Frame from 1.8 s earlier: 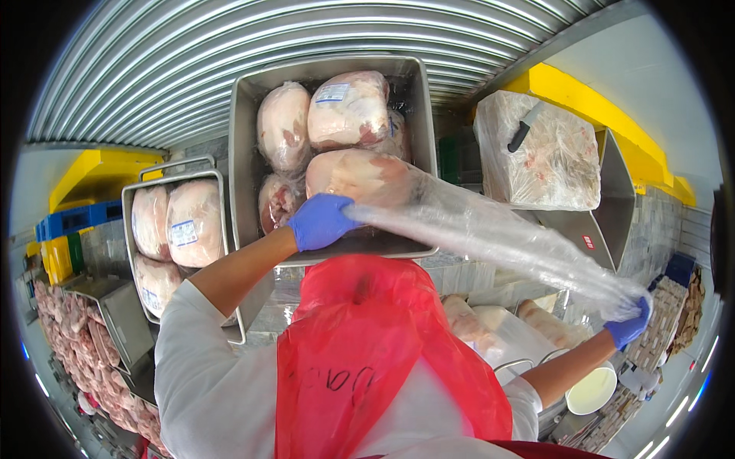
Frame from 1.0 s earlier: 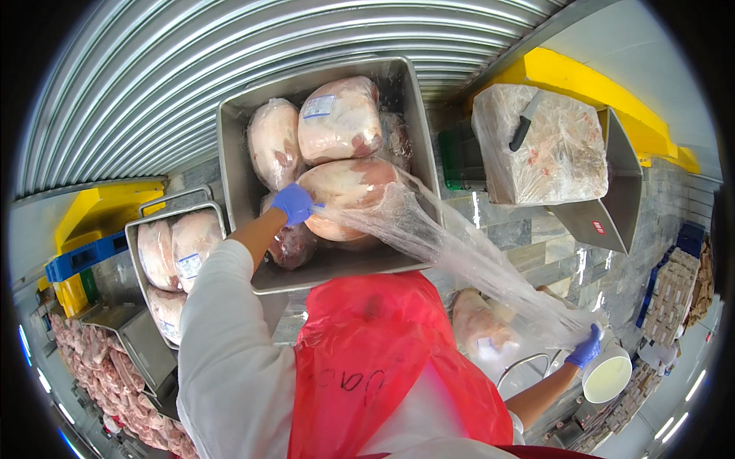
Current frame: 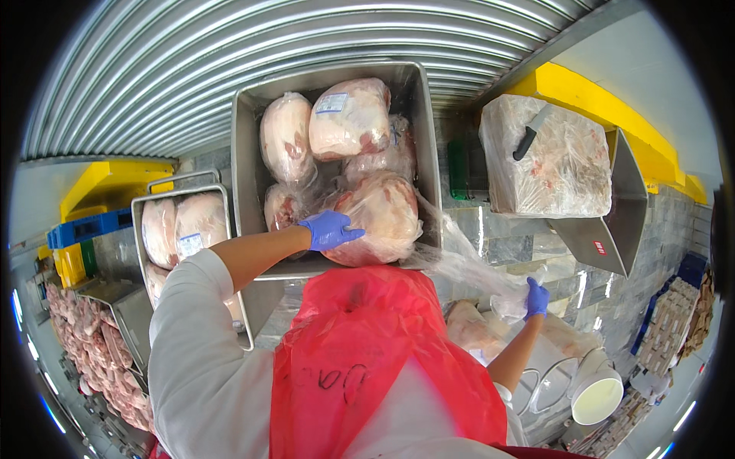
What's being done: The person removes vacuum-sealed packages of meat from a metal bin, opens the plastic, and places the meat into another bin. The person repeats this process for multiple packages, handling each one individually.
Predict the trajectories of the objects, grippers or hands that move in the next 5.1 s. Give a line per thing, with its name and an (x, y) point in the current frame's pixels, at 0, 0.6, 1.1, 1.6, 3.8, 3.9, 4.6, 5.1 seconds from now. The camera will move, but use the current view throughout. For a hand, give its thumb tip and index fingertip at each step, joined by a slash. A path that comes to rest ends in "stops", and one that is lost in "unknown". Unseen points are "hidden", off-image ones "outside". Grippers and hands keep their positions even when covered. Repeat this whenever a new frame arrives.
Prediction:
large raw pork leg: (373, 218) (337, 227) (331, 221) (335, 220) (323, 217) (323, 216) (316, 215) (333, 216)
clear plastic meat wrap: (459, 258) (421, 252) (432, 249) (423, 250) (369, 236) (369, 232) (413, 216) (528, 289)
left hand: (363, 238)/(346, 234) (332, 288)/(317, 290) (324, 219)/(307, 205) (317, 212)/(315, 211) (371, 257)/(371, 244) (361, 250)/(357, 235) (366, 260)/(369, 247) (368, 261)/(364, 244)
right hand: (529, 278)/(527, 288) (502, 270)/(504, 277) (505, 264)/(510, 273) (506, 272)/(513, 276) (374, 258)/(365, 243) (378, 257)/(372, 243) (475, 215)/(468, 197) (685, 345)/(682, 301)

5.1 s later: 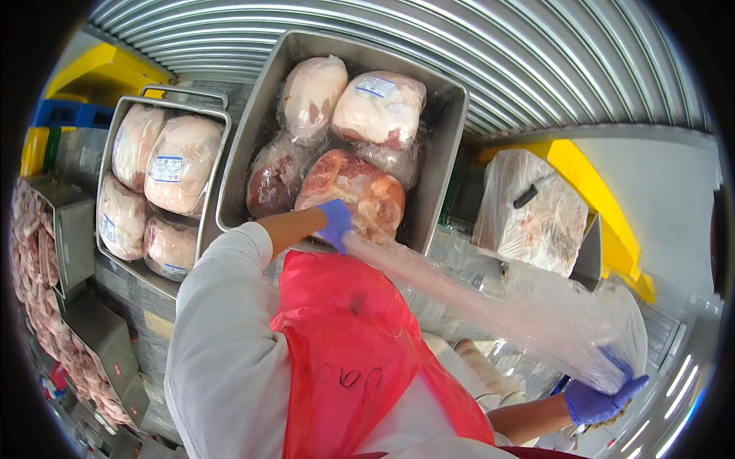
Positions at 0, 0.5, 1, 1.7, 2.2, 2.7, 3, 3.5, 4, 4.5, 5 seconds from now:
large raw pork leg: (351, 195) (382, 210) (395, 200) (383, 187) (384, 198) (434, 183) (447, 228) (361, 216) (326, 194) (336, 204) (336, 204)
clear plastic meat wrap: (517, 316) (501, 321) (465, 251) (407, 245) (417, 252) (499, 186) (529, 185) (466, 185) (564, 255) (479, 245) (414, 221)
left hand: (350, 250)/(348, 232) (349, 271)/(342, 268) (359, 228)/(337, 226) (371, 249)/(375, 230) (336, 255)/(326, 252) (435, 213)/(410, 217) (571, 189)/(550, 179) (481, 168)/(484, 140) (401, 235)/(400, 223) (382, 217)/(390, 214) (377, 229)/(388, 220)
right hand: (634, 380)/(634, 350) (614, 393)/(614, 390) (544, 306)/(539, 307) (388, 275)/(396, 271) (456, 267)/(449, 259) (562, 210)/(560, 190) (519, 213)/(522, 200) (553, 202)/(543, 181) (642, 319)/(646, 302) (527, 269)/(527, 256) (476, 239)/(463, 221)

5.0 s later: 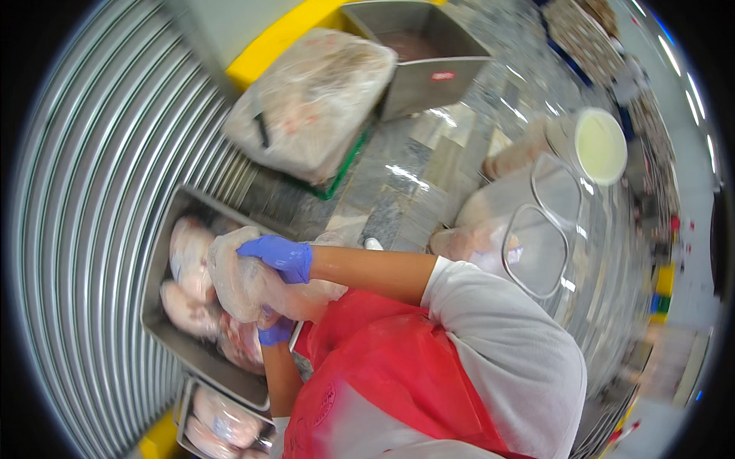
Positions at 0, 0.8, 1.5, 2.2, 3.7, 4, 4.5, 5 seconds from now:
large raw pork leg: (243, 342) (243, 342) (243, 342) (271, 311) (267, 334) (286, 375) (456, 418) (456, 418)
clear plastic meat wrap: (253, 281) (551, 228) hidden hidden hidden hidden hidden hidden
left hand: (275, 299)/(273, 284) (533, 240)/(532, 227) (249, 358)/(250, 354) (274, 350)/(284, 343) (294, 397)/(282, 376) (356, 410)/(331, 395) (509, 376)/(477, 381) (418, 417)/(404, 406)
right hand: (246, 245)/(237, 251) (586, 274)/(584, 273) (277, 256)/(278, 256) (274, 243)/(276, 252) (186, 245)/(193, 252) (191, 364)/(204, 365) outside/(399, 450) (244, 394)/(261, 393)

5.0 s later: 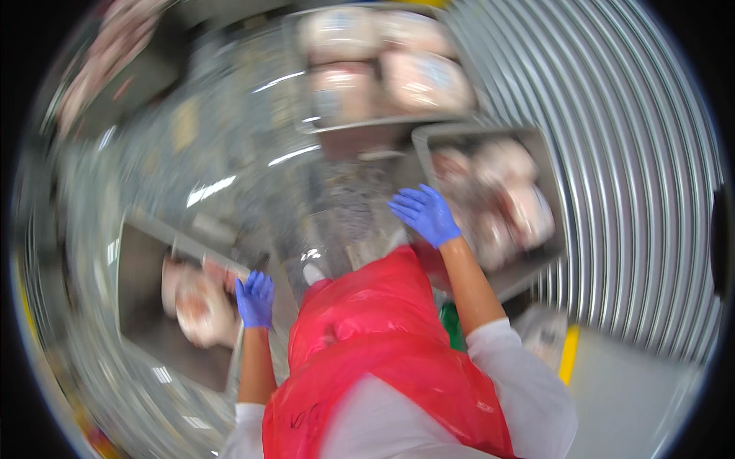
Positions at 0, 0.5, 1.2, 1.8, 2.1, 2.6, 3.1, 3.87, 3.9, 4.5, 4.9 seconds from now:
large raw pork leg with pale skin: (526, 216) (497, 209) (518, 201) (490, 217) (498, 214) (544, 220) (503, 209) (500, 198) (498, 198) (495, 189) (482, 189)
clear plastic meat wrap with blue label: (529, 215) (496, 208) (512, 202) (487, 216) (487, 214) (528, 218) (496, 209) (487, 197) (485, 198) (478, 205) (496, 203)
left hand: (236, 280)/(255, 272) (357, 217)/(357, 223) (495, 186)/(493, 186) (511, 198)/(506, 199) (504, 197)/(494, 196) (493, 200)/(490, 203) (435, 185)/(449, 177) (485, 185)/(480, 189) (487, 188)/(482, 193) (451, 207)/(450, 201) (459, 199)/(455, 193)
right hand: (428, 186)/(408, 193) (501, 237)/(503, 244) (505, 221)/(511, 243) (522, 231)/(518, 226) (510, 241)/(508, 236) (477, 241)/(476, 237) (403, 203)/(408, 203) (444, 200)/(456, 202) (444, 200)/(455, 202) (478, 232)/(475, 230) (529, 218)/(523, 216)

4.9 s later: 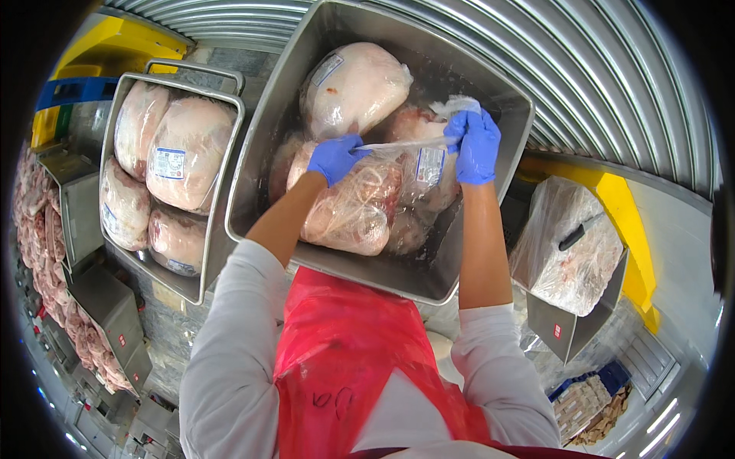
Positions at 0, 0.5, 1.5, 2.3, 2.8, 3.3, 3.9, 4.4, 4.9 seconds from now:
large raw pork leg with pale skin: (345, 197) (348, 209) (356, 204) (337, 225) (353, 219) (396, 202) (355, 221) stops
clear plastic meat wrap with blue label: (396, 161) (410, 231) (373, 207) (338, 231) (347, 200) (385, 201) (354, 227) (364, 219) (357, 223)
left hand: (367, 151)/(357, 145) (378, 257)/(367, 253) (360, 267)/(339, 264) (358, 199)/(360, 189) (404, 147)/(402, 156) (444, 202)/(432, 218) (360, 209)/(373, 203) (378, 188)/(373, 188) (375, 186)/(370, 192)
right hand: (473, 111)/(462, 114) (527, 219)/(515, 208) (386, 238)/(389, 206) (323, 266)/(336, 267) (252, 203)/(249, 190) (299, 189)/(303, 188) (308, 254)/(313, 257) (323, 249)/(323, 245) (320, 262)/(320, 260)

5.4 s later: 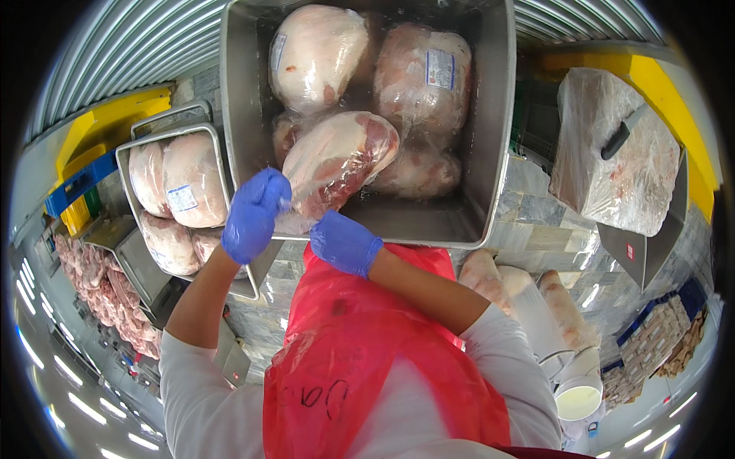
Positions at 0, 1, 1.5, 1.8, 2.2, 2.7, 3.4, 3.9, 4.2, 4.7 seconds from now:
large raw pork leg with pale skin: (339, 163) (284, 165) (319, 158) (320, 167) (325, 140) (362, 119) (363, 153) (406, 169) (406, 184) (390, 179)
clear plastic meat wrap with blue label: (312, 193) (227, 167) (380, 194) (399, 205) (481, 210) (471, 200) (394, 173) (406, 174) (435, 166) (515, 254)
left hand: (281, 177)/(284, 190) (98, 193)/(121, 195) (365, 212)/(368, 201) (368, 211)/(358, 230) (420, 244)/(413, 230) (387, 206)/(378, 203) (354, 220)/(342, 214) (352, 188)/(349, 162) (356, 157)/(360, 145) (388, 211)/(382, 198)
right hand: (322, 246)/(325, 241) (262, 244)/(260, 242) (404, 251)/(402, 252) (464, 248)/(459, 254) (641, 338)/(644, 345) (587, 275)/(591, 272) (364, 203)/(375, 196) (361, 212)/(377, 218) (419, 248)/(429, 232) (555, 352)/(578, 331)

